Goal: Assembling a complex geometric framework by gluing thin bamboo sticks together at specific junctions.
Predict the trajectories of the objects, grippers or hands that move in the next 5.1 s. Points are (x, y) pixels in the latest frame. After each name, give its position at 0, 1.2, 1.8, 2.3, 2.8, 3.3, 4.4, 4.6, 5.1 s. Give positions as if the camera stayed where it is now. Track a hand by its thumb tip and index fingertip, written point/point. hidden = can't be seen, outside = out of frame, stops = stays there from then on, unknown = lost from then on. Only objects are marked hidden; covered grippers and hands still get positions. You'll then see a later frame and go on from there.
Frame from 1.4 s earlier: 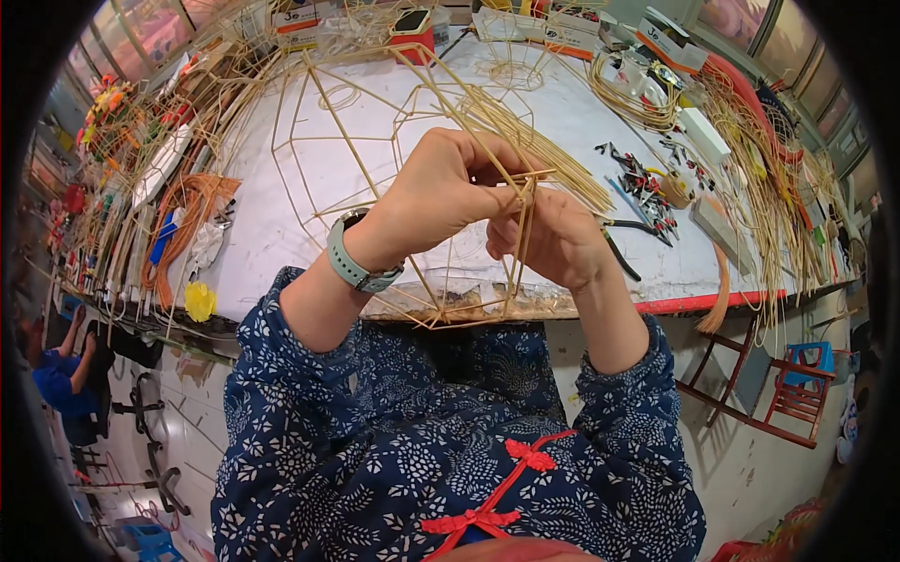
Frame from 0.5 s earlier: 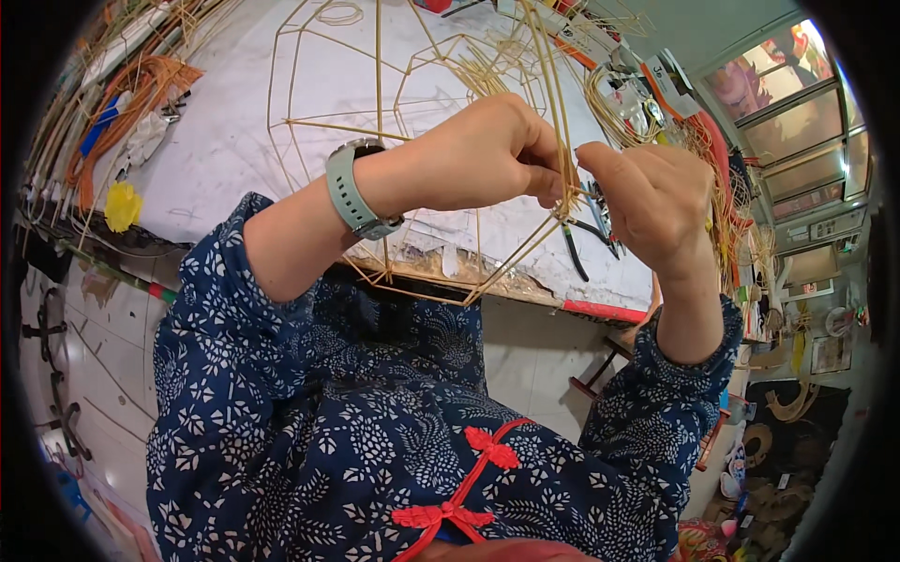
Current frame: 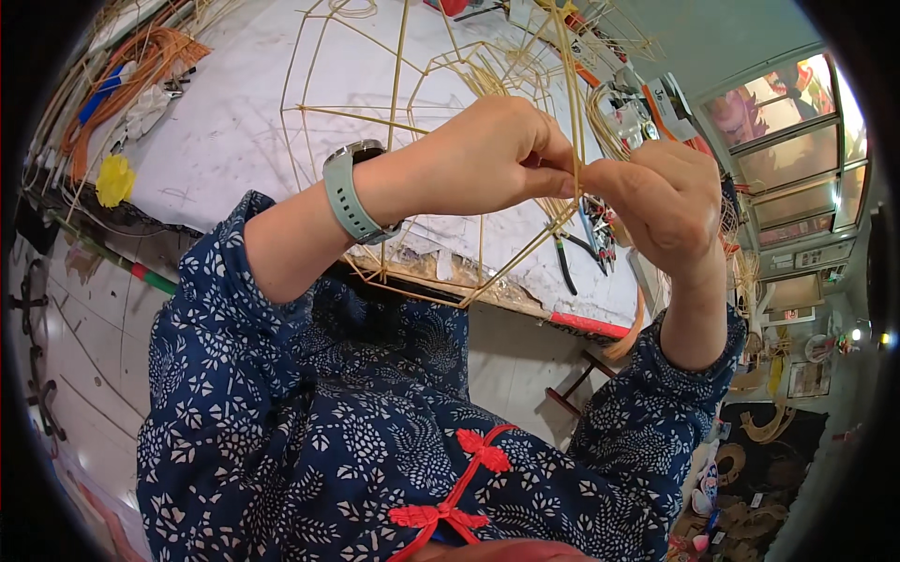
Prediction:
bamboo stick polyhedral framework: (429, 124) (433, 116) (435, 120) (440, 123) (446, 125) (440, 123) (443, 134) (438, 134) (445, 139)
left hand: (568, 191)/(567, 184) (566, 162)/(573, 157) (577, 174)/(577, 170) (576, 177)/(573, 187) (581, 153)/(572, 163) (578, 157)/(567, 155) (573, 187)/(571, 169) (568, 181)/(572, 165) (572, 180)/(573, 168)
right hand: (606, 185)/(603, 172) (596, 175)/(600, 167) (612, 192)/(618, 185) (600, 135)/(599, 136) (583, 112)/(578, 106) (580, 197)/(606, 143) (612, 191)/(615, 192) (605, 257)/(613, 255) (597, 216)/(587, 231)

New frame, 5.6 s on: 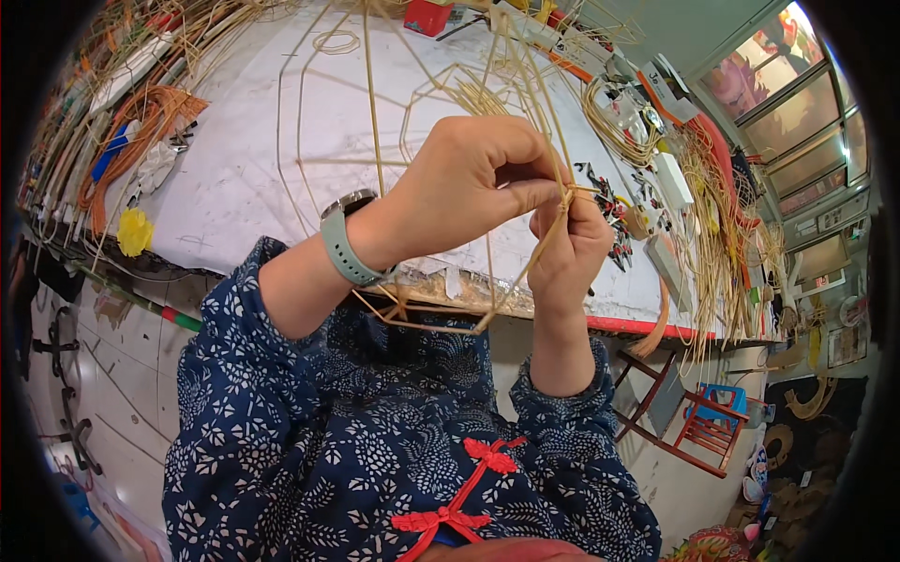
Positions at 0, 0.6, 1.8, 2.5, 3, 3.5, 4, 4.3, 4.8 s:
bamboo stick polyhedral framework: (416, 152) (435, 146) (425, 127) (415, 123) (421, 128) (429, 128) (452, 141) (462, 149) (468, 154)
left hand: (545, 190)/(554, 180) (538, 194)/(541, 188) (531, 170)/(537, 160) (527, 158)/(521, 153) (501, 187)/(499, 173) (486, 204)/(485, 187) (536, 224)/(542, 215) (548, 238)/(548, 230) (556, 250)/(550, 238)
right hand: (547, 192)/(532, 199) (529, 203)/(514, 206) (569, 173)/(572, 166) (557, 163)/(558, 152) (535, 187)/(533, 180) (517, 197)/(502, 185) (544, 232)/(537, 232) (561, 253)/(555, 256) (563, 262)/(551, 255)

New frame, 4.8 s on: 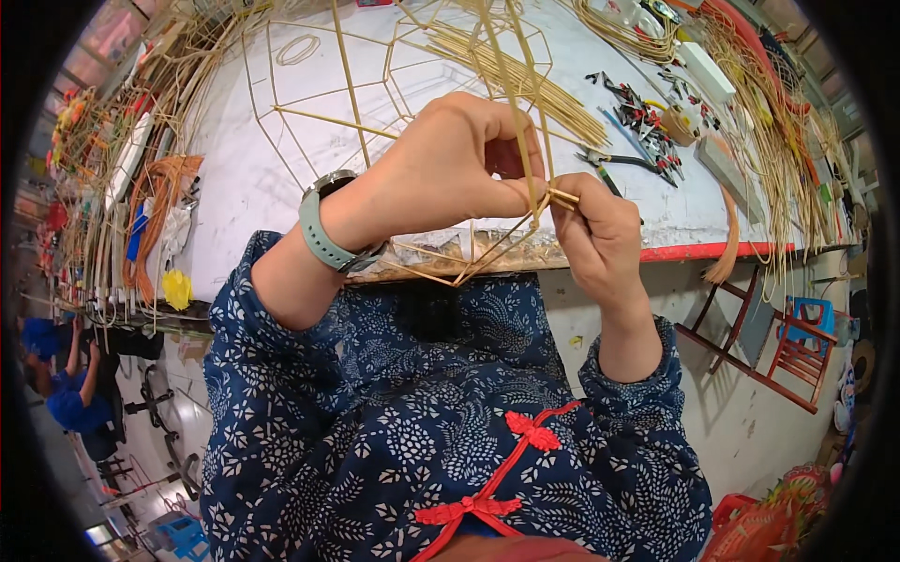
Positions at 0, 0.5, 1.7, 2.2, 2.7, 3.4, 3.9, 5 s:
bamboo stick polyhedral framework: (394, 119) (374, 120) (344, 122) (366, 115) (345, 102) (354, 108) (353, 118) (354, 116)
small white glue bottle: (717, 124) (717, 124) (717, 124) (717, 124) (678, 150) (626, 186) (569, 197) (569, 179)
left hand: (536, 195)/(528, 181) (522, 190)/(504, 185) (481, 124)/(476, 122) (489, 131)/(479, 130) (464, 121)/(453, 122) (475, 149)/(471, 142) (473, 163)/(469, 157) (475, 163)/(471, 157)
right hand: (564, 203)/(546, 198) (559, 172)/(550, 166) (476, 84)/(474, 74) (496, 70)/(488, 57) (690, 122)/(708, 120) (648, 189)/(618, 159) (567, 203)/(568, 166) (563, 192)/(560, 153)

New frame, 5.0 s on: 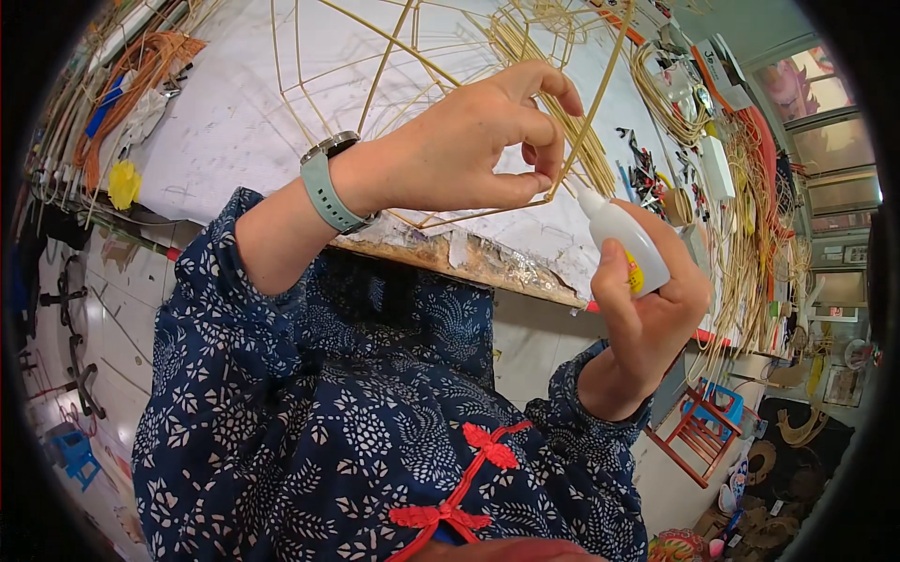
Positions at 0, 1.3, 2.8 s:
bamboo stick polyhedral framework: (429, 70) (459, 25) (399, 47)
small white glue bottle: (626, 244) (712, 228) hidden
left hand: (532, 181)/(535, 174) (478, 94)/(484, 84) (355, 187)/(358, 169)
right hand: (605, 248)/(618, 212) (708, 222)/(711, 223) (418, 188)/(444, 153)

